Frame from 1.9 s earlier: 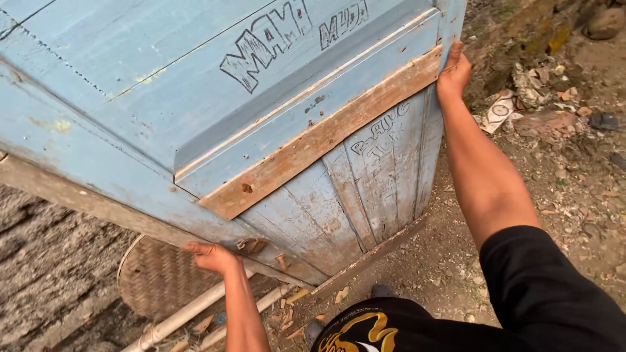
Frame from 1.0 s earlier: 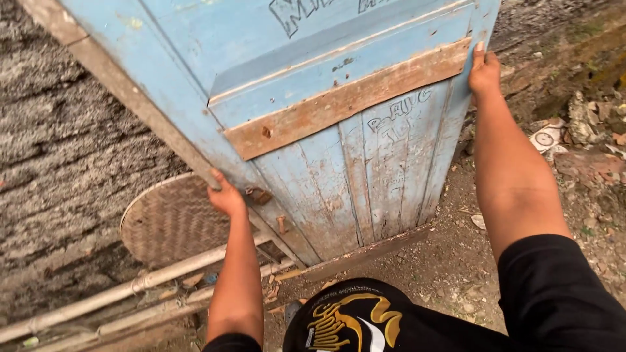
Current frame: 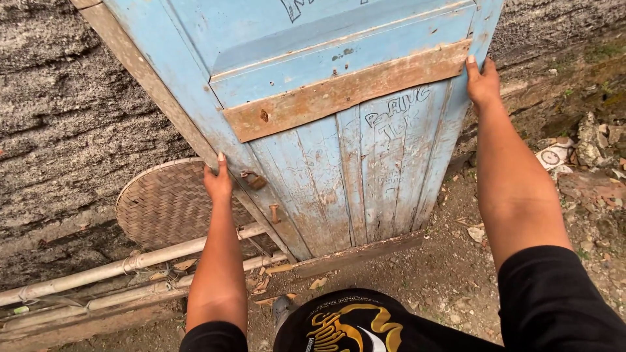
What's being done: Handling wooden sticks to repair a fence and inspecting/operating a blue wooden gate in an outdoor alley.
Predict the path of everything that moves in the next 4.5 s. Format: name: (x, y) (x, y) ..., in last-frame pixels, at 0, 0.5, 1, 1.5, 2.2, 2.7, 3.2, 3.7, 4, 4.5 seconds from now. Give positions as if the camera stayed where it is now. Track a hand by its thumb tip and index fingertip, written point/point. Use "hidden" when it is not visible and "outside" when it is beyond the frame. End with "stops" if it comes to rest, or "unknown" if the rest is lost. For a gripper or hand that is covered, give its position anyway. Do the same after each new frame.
blue wooden door: (331, 93) (324, 128) (324, 128) (324, 128) (324, 128) (324, 128) (324, 128) (324, 128) (324, 128) hidden
left hand: (223, 155)/(212, 161) (250, 168)/(232, 170) (293, 217)/(294, 218) (325, 256)/(326, 257) (373, 292)/(373, 290) (468, 299)/(465, 302) (593, 309)/(582, 311) outside outside outside
right hand: (470, 57)/(482, 55) (444, 95)/(458, 93) (395, 197)/(396, 194) (412, 260)/(411, 255) (448, 329)/(446, 322) outside/(540, 351) outside outside outside outside

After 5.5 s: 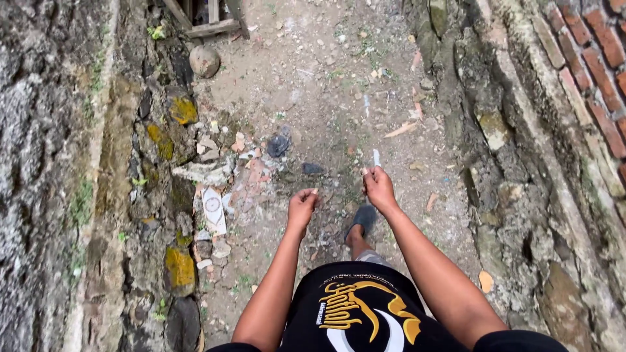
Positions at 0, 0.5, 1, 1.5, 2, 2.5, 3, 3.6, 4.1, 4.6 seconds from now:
left hand: (315, 191)/(318, 191) (343, 88)/(344, 91) (340, 42)/(339, 49) outside outside outside outside outside outside outside
right hand: (364, 170)/(365, 178) (386, 76)/(386, 83) (380, 25)/(379, 30) outside outside outside outside outside outside outside

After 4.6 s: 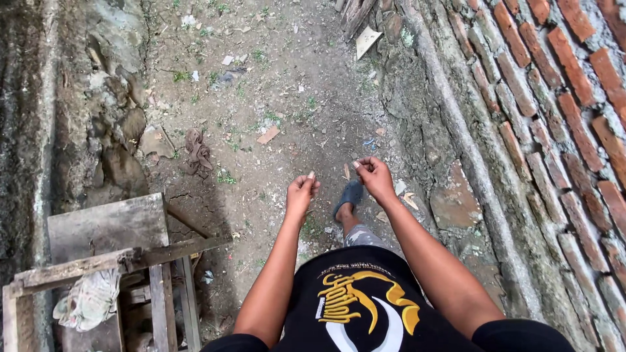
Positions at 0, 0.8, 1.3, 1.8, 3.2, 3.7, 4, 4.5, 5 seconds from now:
left hand: (313, 176)/(317, 182) (341, 60)/(343, 67) (342, 9)/(344, 18) outside outside outside outside outside outside
right hand: (355, 165)/(356, 166) (369, 56)/(371, 66) (376, 5)/(377, 17) outside outside outside outside outside outside

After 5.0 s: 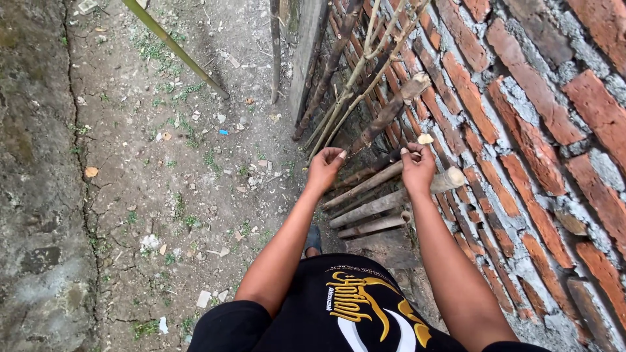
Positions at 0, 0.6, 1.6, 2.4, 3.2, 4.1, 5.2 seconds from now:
left hand: (344, 154)/(343, 153) (344, 129)/(344, 128) (319, 84)/(320, 86) (295, 27)/(297, 31) (301, 4)/(304, 8) outside (314, 33)/(318, 38)
right hand: (404, 150)/(409, 145) (415, 143)/(420, 140) (357, 85)/(359, 86) (336, 32)/(338, 36) (325, 2)/(329, 2) outside (311, 43)/(317, 47)

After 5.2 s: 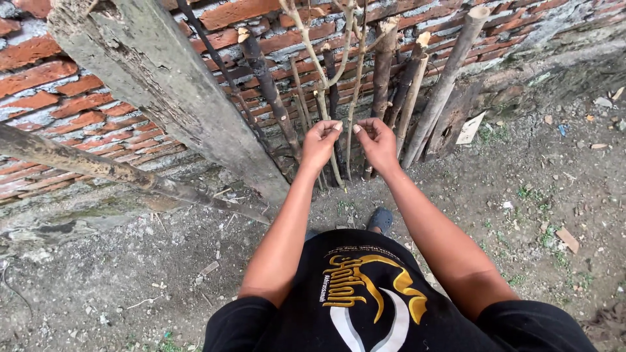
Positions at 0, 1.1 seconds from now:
left hand: (339, 125)/(340, 123) (340, 106)/(339, 105)
right hand: (356, 128)/(357, 124) (356, 103)/(359, 96)

